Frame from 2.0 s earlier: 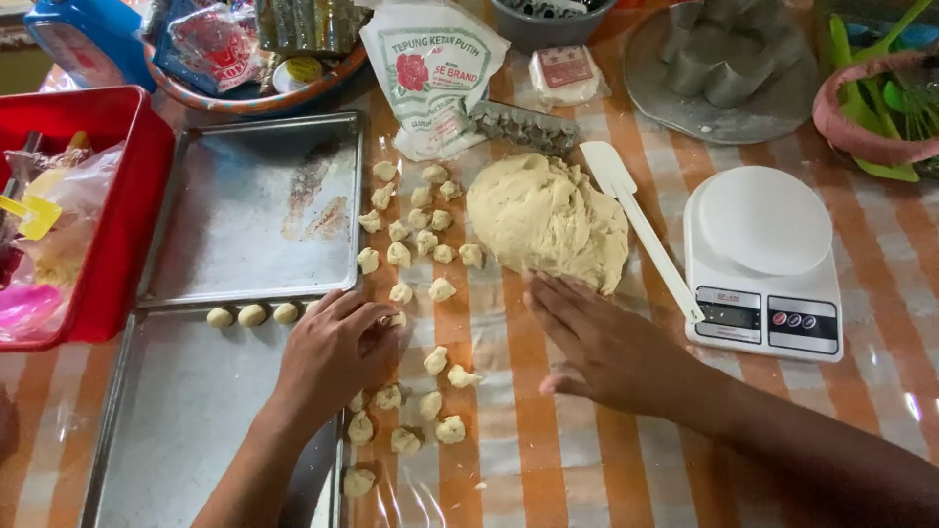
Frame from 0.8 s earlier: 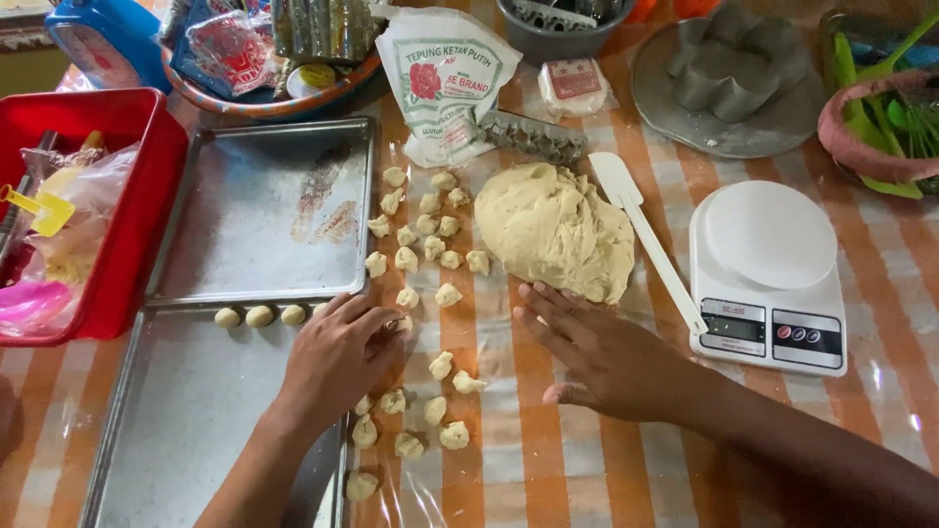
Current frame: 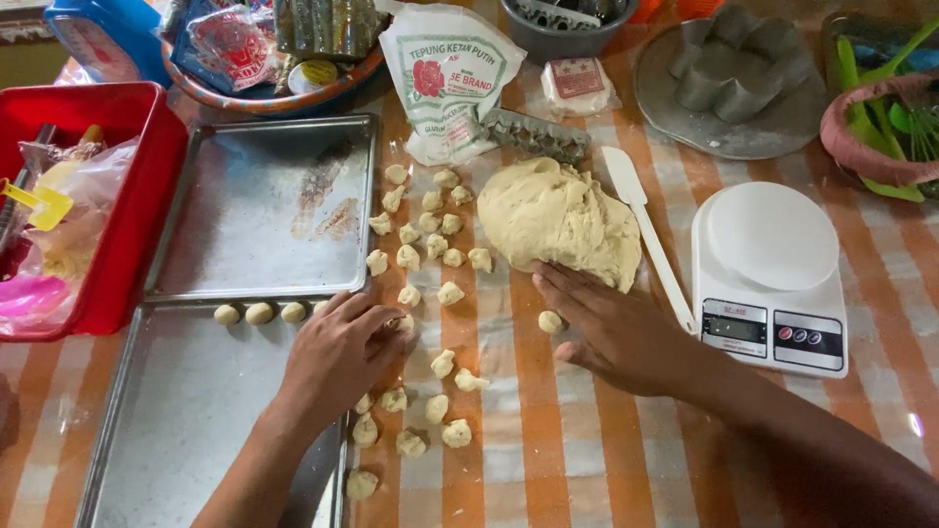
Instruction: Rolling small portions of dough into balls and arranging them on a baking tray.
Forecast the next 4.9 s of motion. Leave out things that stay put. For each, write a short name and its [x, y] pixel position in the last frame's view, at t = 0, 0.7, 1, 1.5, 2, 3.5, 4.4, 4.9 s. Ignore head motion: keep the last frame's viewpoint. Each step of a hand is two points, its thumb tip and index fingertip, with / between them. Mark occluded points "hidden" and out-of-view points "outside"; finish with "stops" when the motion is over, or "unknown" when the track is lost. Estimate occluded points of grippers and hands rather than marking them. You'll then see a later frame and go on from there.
right hand: [554, 351]/[535, 285] [593, 292]/[559, 251] [616, 269]/[571, 237] [542, 392]/[533, 317] [544, 419]/[537, 322] [514, 404]/[513, 302] [532, 406]/[541, 303] [530, 459]/[532, 342]

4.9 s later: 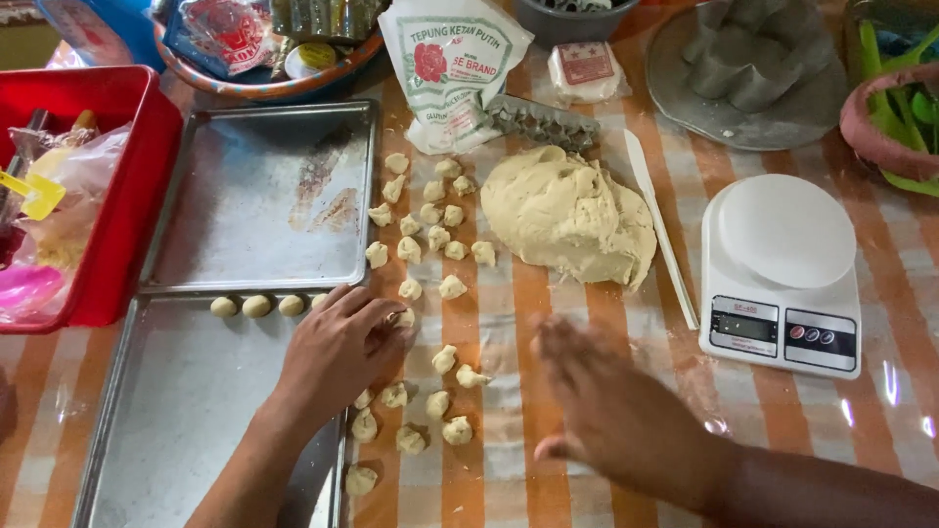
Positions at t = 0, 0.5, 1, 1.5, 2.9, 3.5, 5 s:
right hand: [532, 457]/[536, 340] [521, 422]/[527, 315] [515, 394]/[530, 283] [527, 425]/[519, 324] [521, 391]/[523, 292] [527, 438]/[523, 339] [536, 419]/[538, 316]

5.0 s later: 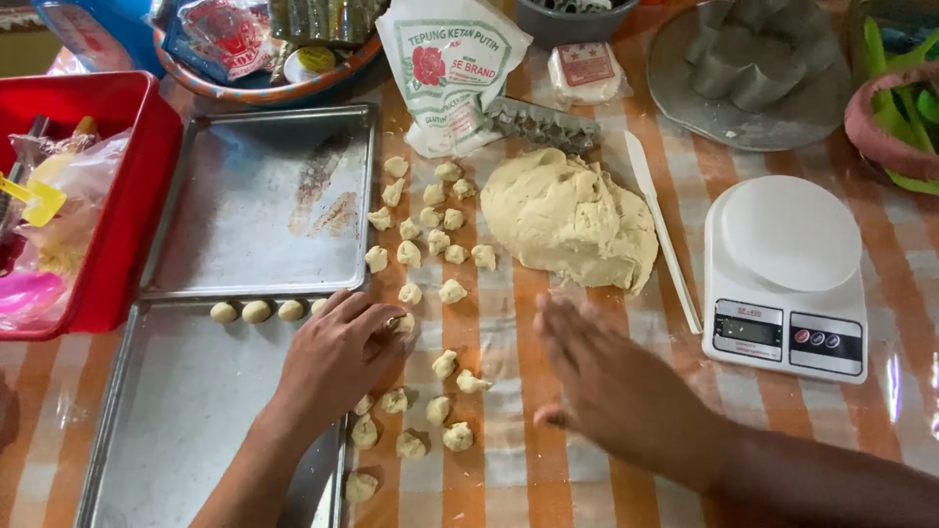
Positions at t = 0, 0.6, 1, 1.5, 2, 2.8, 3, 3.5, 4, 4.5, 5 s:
right hand: [536, 424]/[537, 321] [518, 396]/[520, 310] [516, 421]/[506, 314] [516, 396]/[514, 305] [536, 389]/[543, 303] [519, 420]/[519, 322] [518, 389]/[520, 294] [525, 396]/[527, 302] [532, 418]/[541, 313] [522, 449]/[514, 349] [513, 423]/[499, 335]

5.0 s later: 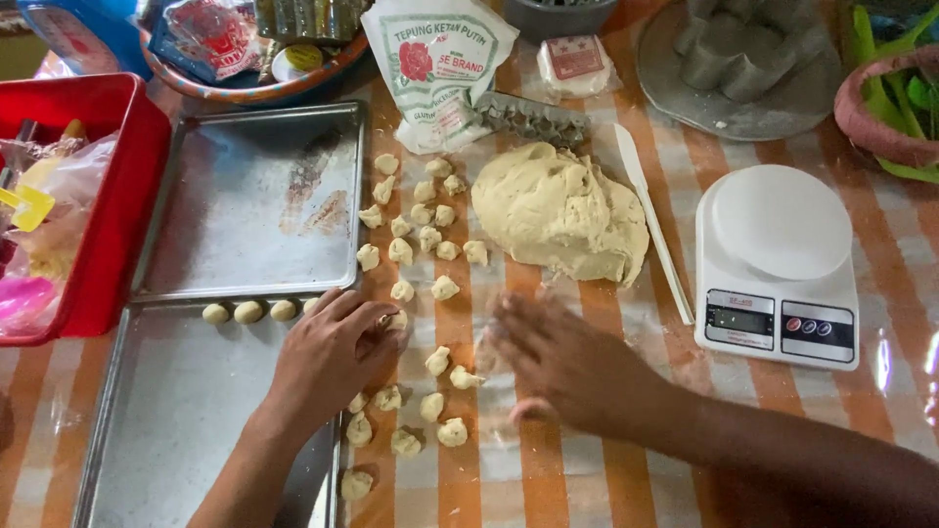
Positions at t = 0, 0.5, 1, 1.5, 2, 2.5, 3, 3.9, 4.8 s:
right hand: [507, 418]/[491, 330] [509, 383]/[504, 291] [525, 404]/[526, 307] [524, 442]/[530, 327] [536, 394]/[534, 300] [518, 393]/[509, 301] [510, 405]/[497, 342] [512, 399]/[507, 306] [505, 393]/[510, 298]

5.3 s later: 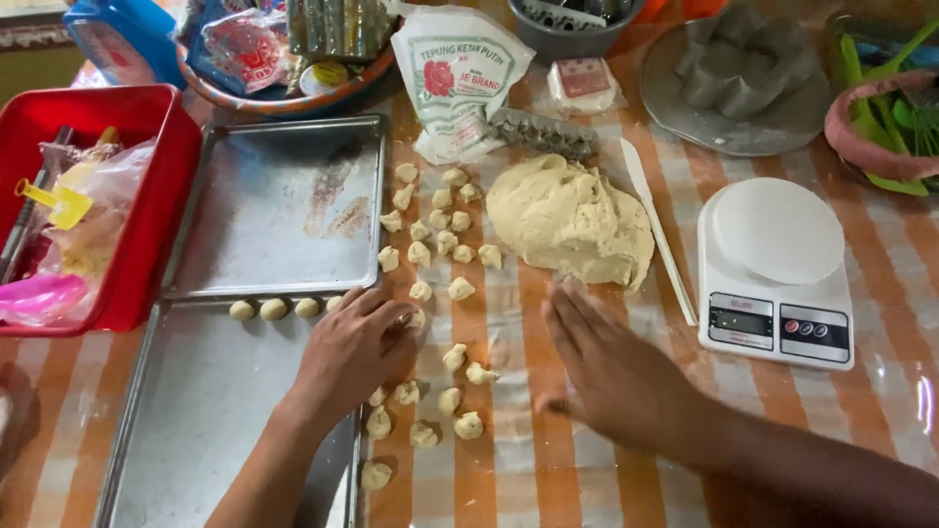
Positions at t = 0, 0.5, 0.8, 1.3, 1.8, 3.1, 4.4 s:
left hand: [413, 332]/[413, 313] [419, 330]/[413, 309] [415, 332]/[414, 311] [417, 331]/[415, 308] [418, 333]/[415, 311] [417, 332]/[414, 308] [479, 327]/[483, 322]
right hand: [533, 408]/[545, 303] [530, 442]/[538, 329] [535, 400]/[554, 295] [541, 431]/[559, 321] [525, 443]/[527, 339] [534, 416]/[527, 329] [588, 383]/[575, 323]

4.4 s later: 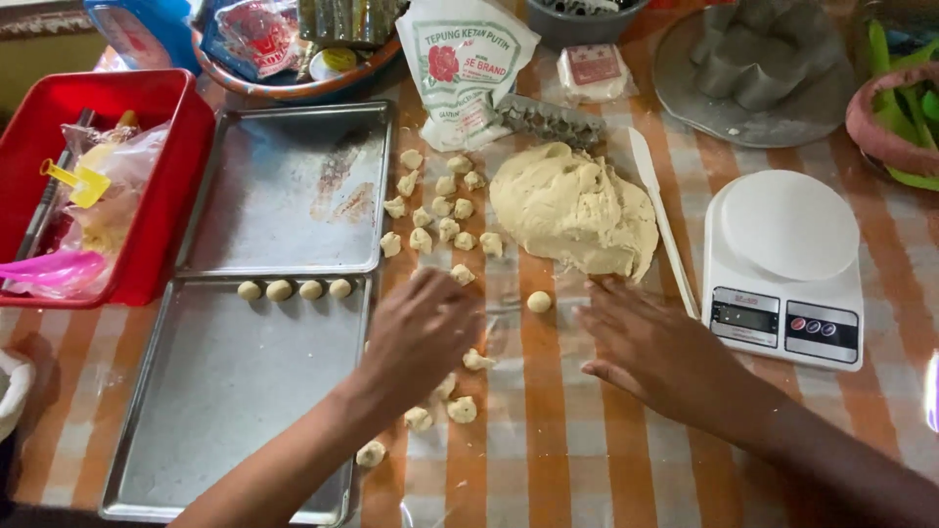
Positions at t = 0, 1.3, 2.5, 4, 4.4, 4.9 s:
small rough dough piece: [462, 273] [462, 273] [462, 273] hidden [546, 321] hidden
left hand: [478, 313]/[482, 308] [226, 279]/[216, 269] [298, 314]/[288, 290] [412, 316]/[407, 292] stops
right hand: [586, 373]/[575, 312] [586, 359]/[577, 300] [586, 370]/[574, 308] [543, 382]/[535, 311] [534, 405]/[548, 307] [517, 425]/[518, 324]

